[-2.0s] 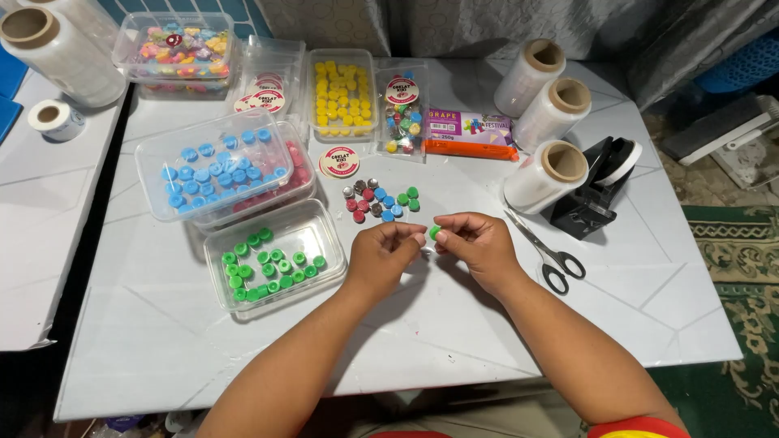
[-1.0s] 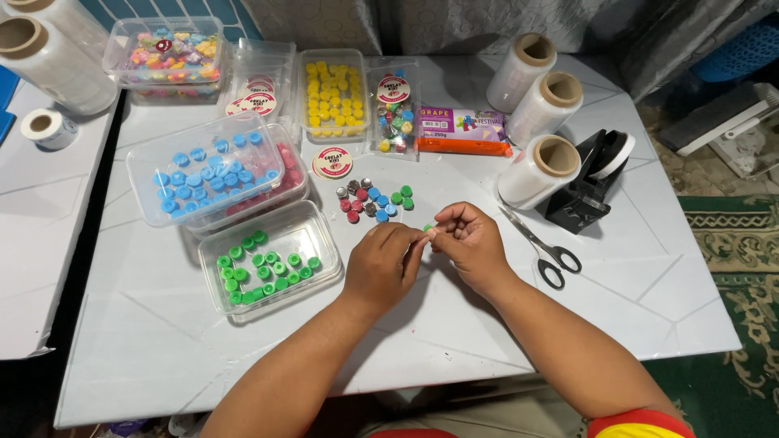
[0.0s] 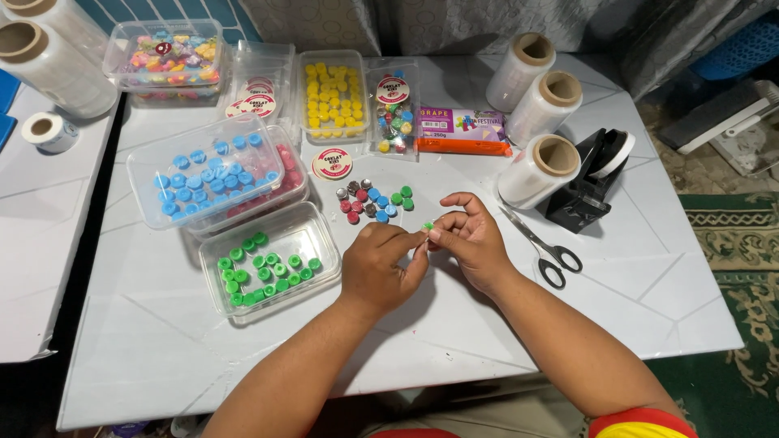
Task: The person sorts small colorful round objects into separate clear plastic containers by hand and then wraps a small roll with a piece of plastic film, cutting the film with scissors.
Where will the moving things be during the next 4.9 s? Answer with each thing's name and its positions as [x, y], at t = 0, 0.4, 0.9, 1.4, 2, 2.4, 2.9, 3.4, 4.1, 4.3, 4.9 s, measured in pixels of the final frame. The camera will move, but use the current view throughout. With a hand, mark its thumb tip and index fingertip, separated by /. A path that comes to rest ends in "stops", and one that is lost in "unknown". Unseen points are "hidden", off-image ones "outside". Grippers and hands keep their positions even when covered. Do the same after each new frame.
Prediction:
small round green candy: [428, 226] [436, 231] [430, 240] [422, 231] [417, 228] [418, 228] [417, 223] [411, 213] stops
left hand: [423, 243]/[424, 238] [414, 247]/[430, 236] [422, 243]/[423, 234] [415, 235]/[417, 229] [412, 233]/[413, 229] [414, 232]/[411, 230] [416, 229]/[406, 233] [410, 218]/[407, 220] stops
right hand: [429, 233]/[444, 205] [435, 237]/[456, 210] [432, 247]/[454, 213] [432, 241]/[445, 210] [433, 227]/[426, 225] [428, 227]/[427, 232] [423, 228]/[420, 229] [432, 253]/[417, 214] [436, 249]/[420, 218] [439, 246]/[421, 219] [445, 242]/[423, 220]

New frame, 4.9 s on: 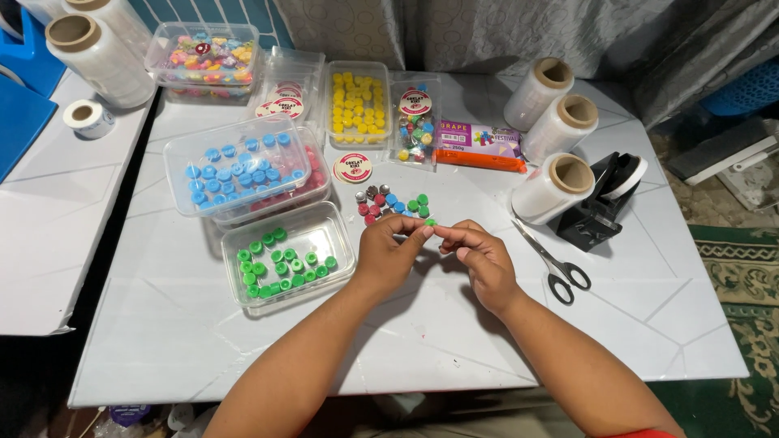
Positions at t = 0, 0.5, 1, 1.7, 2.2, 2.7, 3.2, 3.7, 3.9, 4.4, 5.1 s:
small round green candy: [430, 223] [437, 230] [434, 229] [433, 230] [434, 236] [438, 253] [443, 249] [445, 239] [444, 240] [434, 234] [434, 237]
left hand: [429, 227]/[426, 225] [433, 233]/[434, 235] [430, 232]/[430, 233] [431, 235]/[425, 233] [430, 241]/[426, 242] [435, 260]/[433, 258] [439, 263]/[438, 257] [443, 247]/[440, 238] [441, 247]/[440, 237] [426, 241]/[431, 240] [426, 245]/[426, 245]
right hand: [459, 251]/[439, 228] [445, 239]/[428, 240] [433, 244]/[433, 252] [443, 239]/[442, 241] [443, 242]/[441, 242] [437, 261]/[448, 256] [442, 256]/[442, 226] [448, 244]/[452, 219] [448, 245]/[451, 219] [449, 239]/[445, 228] [441, 237]/[442, 243]

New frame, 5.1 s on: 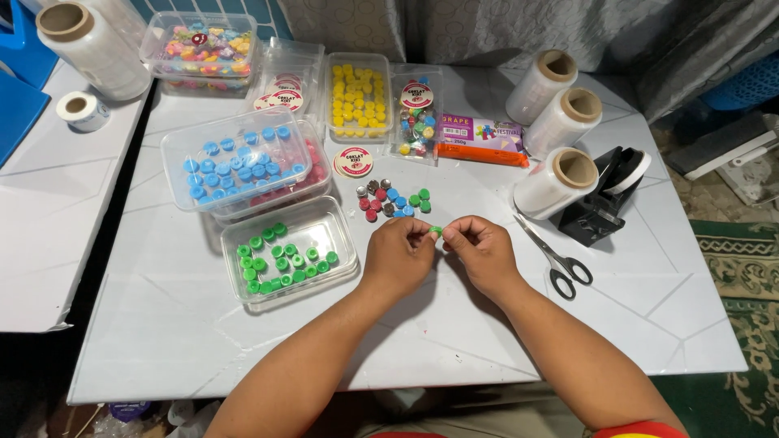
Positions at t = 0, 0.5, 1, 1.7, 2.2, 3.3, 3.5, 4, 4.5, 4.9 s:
small round green candy: [437, 230] [435, 226] [436, 216] [436, 221] [444, 233] [449, 239] [448, 237] [438, 225] [439, 240] [440, 246]
left hand: [430, 237]/[430, 238] [431, 232]/[432, 233] [437, 224]/[436, 220] [428, 225]/[431, 224] [443, 242]/[442, 243] [448, 241]/[445, 237] [447, 240]/[443, 237] [432, 231]/[437, 231] [429, 246]/[435, 243] [429, 256]/[435, 252]
right hand: [444, 230]/[445, 236] [442, 229]/[442, 231] [442, 245]/[438, 220] [450, 240]/[447, 216] [448, 234]/[448, 227] [454, 230]/[448, 244] [451, 229]/[448, 244] [472, 215]/[460, 227] [603, 186]/[604, 177] [622, 220]/[618, 220]

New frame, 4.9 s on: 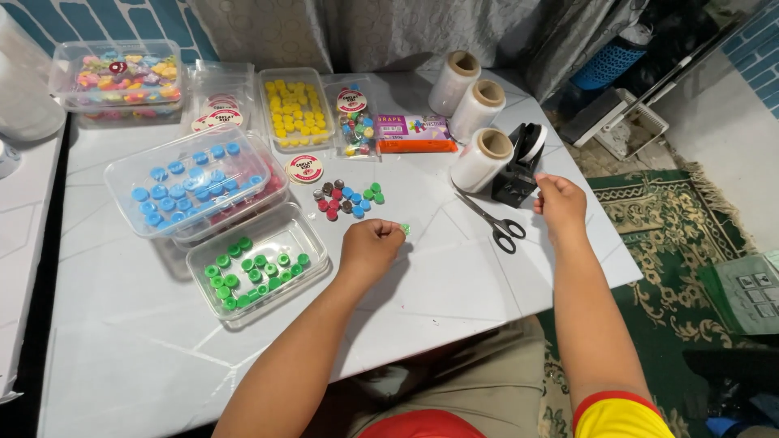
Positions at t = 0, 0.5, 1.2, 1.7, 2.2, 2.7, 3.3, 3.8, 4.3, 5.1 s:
small round green candy: [404, 227] [406, 228] [407, 225] [402, 214] [387, 205] [392, 208] [397, 210] [395, 209] [398, 213] [399, 219]
left hand: [396, 238]/[401, 235] [396, 237]/[401, 234] [399, 234]/[403, 232] [397, 224]/[401, 219] [382, 213]/[383, 206] [386, 216]/[388, 211] [392, 217]/[395, 212] [392, 217]/[394, 211] [393, 216]/[398, 220] [397, 222]/[394, 229]
right hand: [541, 180]/[538, 181] [541, 175]/[537, 177] [527, 187]/[525, 191] [487, 194]/[486, 193] [409, 203]/[416, 189] [404, 212]/[420, 203] [400, 213]/[417, 206] [399, 212]/[404, 202] [404, 214]/[393, 198] [393, 226]/[391, 213]

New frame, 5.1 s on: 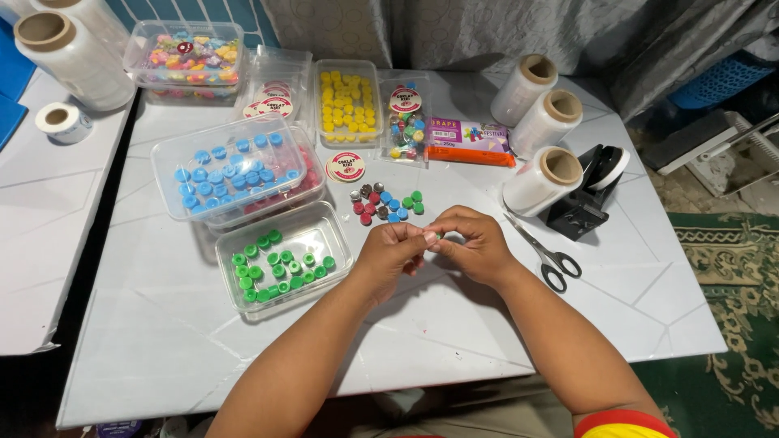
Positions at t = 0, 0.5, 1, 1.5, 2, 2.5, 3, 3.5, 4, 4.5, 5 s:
small round green candy: [435, 236] [436, 235] [435, 235] [434, 235] [433, 231] [443, 210] [429, 203] [416, 199] stops
clear plastic container of green candies: [285, 259] [285, 259] [285, 259] [285, 259] [285, 259] [285, 259] [285, 259] [285, 259] [285, 259] [296, 258] [300, 274]
left hand: [432, 238]/[428, 246] [433, 234]/[432, 249] [436, 244]/[431, 246] [433, 226]/[438, 242] [429, 239]/[433, 242] [453, 246]/[442, 249] [464, 321]/[439, 320] [461, 324]/[439, 322] [449, 263]/[439, 277] [314, 293]/[310, 289] [316, 309]/[321, 315]
right hand: [426, 243]/[426, 228] [425, 247]/[429, 228] [434, 240]/[435, 236] [429, 242]/[433, 226] [433, 237]/[435, 225] [440, 221]/[445, 205] [436, 211]/[429, 194] [438, 215]/[422, 202] [470, 203]/[452, 202] [472, 214]/[453, 212] [463, 218]/[445, 216]

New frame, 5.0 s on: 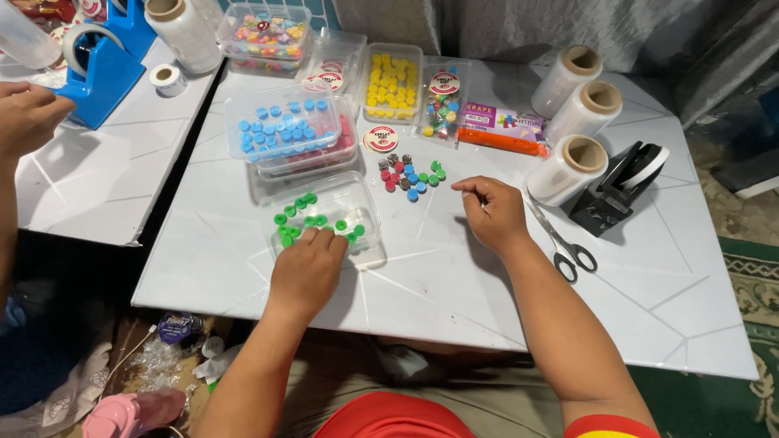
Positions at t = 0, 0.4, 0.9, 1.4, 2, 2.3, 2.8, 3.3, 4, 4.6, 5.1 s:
clear plastic container of green candies: [319, 220] [387, 230] [416, 188] [412, 197] [404, 236] [410, 220] [404, 228] [394, 236] [381, 223] [373, 215] [295, 212]
clear plastic container lid: [325, 231] [325, 231] [325, 231] [297, 233] [346, 200] [407, 210] [400, 218] [393, 230] [381, 218] [372, 208] [296, 205]
left hand: [327, 252]/[331, 258] [391, 262]/[389, 268] [273, 222]/[255, 221] [231, 222]/[227, 222] [314, 221]/[312, 210] [352, 228]/[366, 231] [351, 243]/[315, 191] [358, 237]/[341, 194] [337, 252]/[312, 189] [318, 228]/[312, 209] [265, 230]/[230, 219]
right hand: [470, 190]/[453, 186] [427, 214]/[417, 193] [464, 183]/[453, 168] [460, 184]/[449, 172] [441, 201]/[426, 196] [451, 195]/[438, 186] [451, 200]/[429, 183] [446, 193]/[422, 183] [433, 210]/[427, 175] [425, 219]/[426, 175] [424, 218]/[419, 198]

